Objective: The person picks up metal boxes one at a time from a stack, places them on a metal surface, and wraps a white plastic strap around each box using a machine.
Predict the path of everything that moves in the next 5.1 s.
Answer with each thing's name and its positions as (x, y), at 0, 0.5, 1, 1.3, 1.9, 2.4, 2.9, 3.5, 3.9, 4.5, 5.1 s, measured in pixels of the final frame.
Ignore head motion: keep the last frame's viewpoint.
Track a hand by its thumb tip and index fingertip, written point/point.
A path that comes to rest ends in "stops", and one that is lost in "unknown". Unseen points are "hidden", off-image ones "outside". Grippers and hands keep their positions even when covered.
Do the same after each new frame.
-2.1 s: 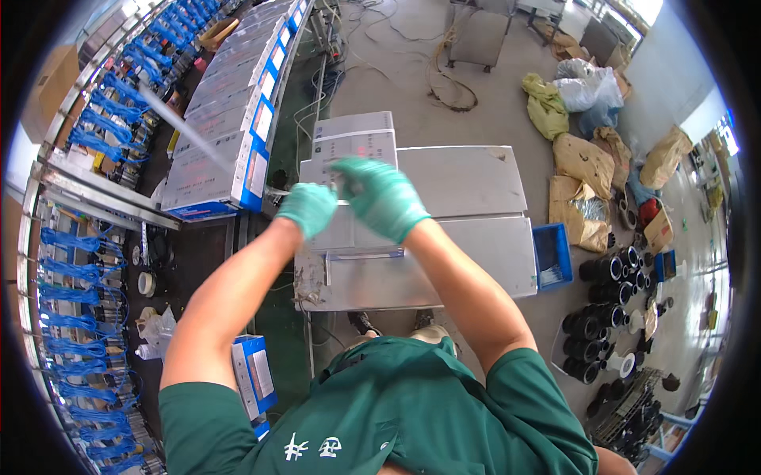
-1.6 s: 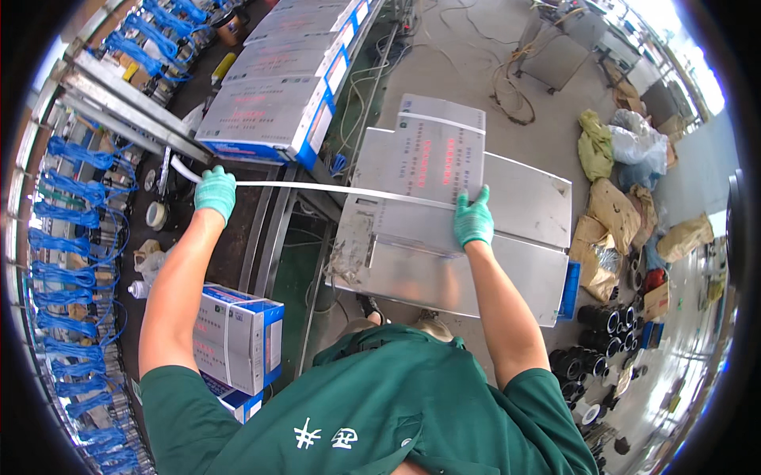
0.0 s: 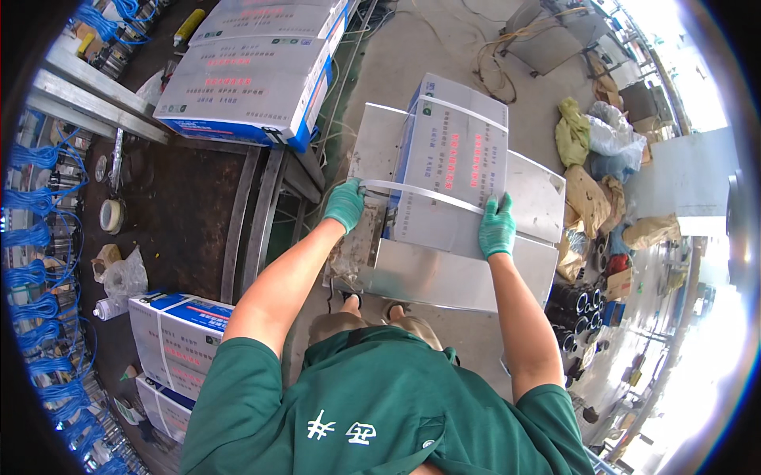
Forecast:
silver and blue printed box: (453, 166) (451, 165) (449, 168) (441, 170) (484, 266) (478, 289) (246, 243) (205, 258) (191, 261) stops
steel-topped strapping machine: (452, 232) (452, 232) (452, 232) (452, 232) (452, 232) (452, 232) (452, 232) (452, 232) (453, 217) (447, 181) (450, 120)
white plastic strap: (419, 191) (437, 201) (446, 205) (441, 206) (461, 269) (468, 294) (202, 238) (149, 250) (147, 247) (147, 247) hidden
left hand: (362, 186)/(359, 185) (392, 200)/(390, 186) (412, 206)/(386, 180) (406, 206)/(379, 184) (423, 220)/(417, 214) (403, 289)/(401, 284) (128, 277)/(144, 265) (196, 275)/(169, 260) (324, 253)/(316, 248) (337, 195)/(325, 197) (352, 103)/(341, 111)
right hand: (492, 197)/(506, 192) (490, 196)/(502, 192) (470, 131)/(489, 105) (457, 101)/(471, 85) (542, 263)/(546, 252) (551, 275)/(535, 260) (369, 207)/(343, 203) (369, 238)/(369, 214) (543, 288)/(551, 288) (545, 254)/(547, 266) (555, 192)/(554, 206)

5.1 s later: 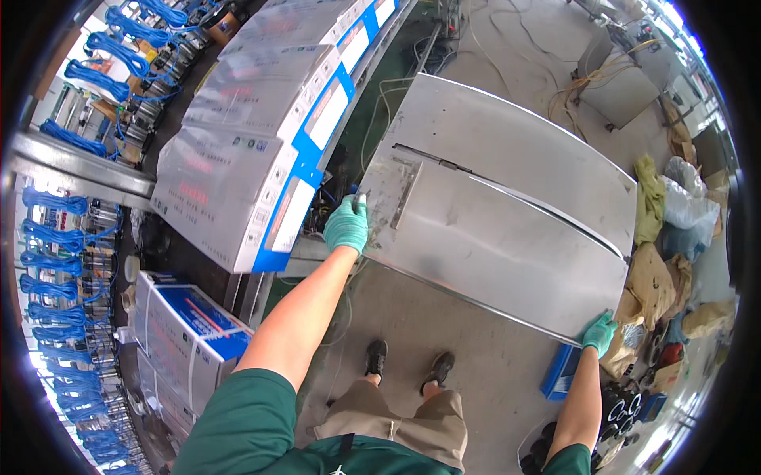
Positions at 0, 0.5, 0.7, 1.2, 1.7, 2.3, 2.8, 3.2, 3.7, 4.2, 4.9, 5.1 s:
silver and blue printed box: (228, 199) (228, 199) (228, 199) (228, 199) (246, 229) (359, 290) (499, 180) (504, 164) (489, 162) (481, 152) (498, 150) (498, 150)
steel-topped strapping machine: (499, 208) (509, 177) (509, 172) (513, 159) (518, 171) stops
white plastic strap: (547, 209) (547, 209) (547, 209) (547, 209) (547, 209) (547, 209) (547, 209) (547, 209) (547, 209) (546, 165) outside outside
left hand: (362, 196)/(353, 201) (380, 164)/(370, 171) (386, 161)/(376, 165) (201, 181)/(197, 177) (172, 242)/(178, 251) (228, 241)/(259, 240) (492, 76)/(481, 83) (459, 180)/(438, 143) (436, 193)/(422, 151) (425, 174)/(434, 132) (492, 64)/(495, 57) (470, 53)/(471, 50)
right hand: (610, 310)/(606, 324) (619, 270)/(617, 284) (620, 264)/(614, 276) (462, 205)/(457, 216) (340, 182)/(330, 194) (453, 276)/(445, 292) (538, 247)/(506, 252) (537, 198)/(534, 197) (533, 192)/(524, 199) (574, 181)/(567, 169) outside outside

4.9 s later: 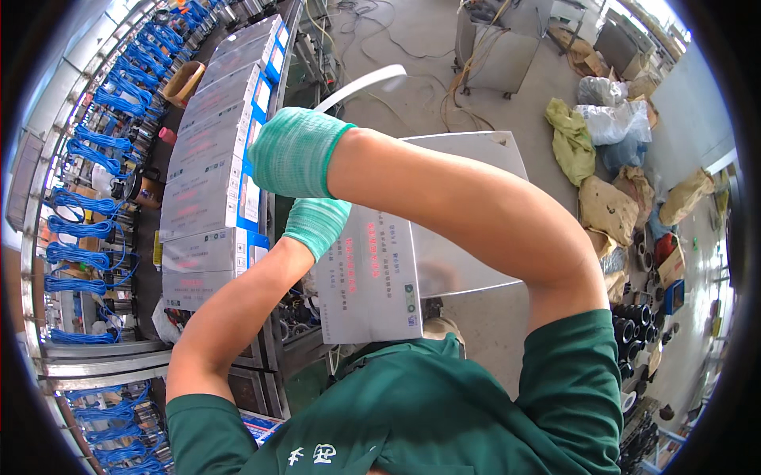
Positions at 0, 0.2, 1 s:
silver and blue printed box: (371, 267) (371, 267) (356, 258)
white plastic strap: (354, 85) (333, 73) (274, 180)
left hand: (343, 191)/(345, 175) (323, 195)/(324, 186) (207, 197)/(202, 198)
right hand: (293, 167)/(295, 169) (256, 143)/(242, 145) (393, 180)/(420, 169)

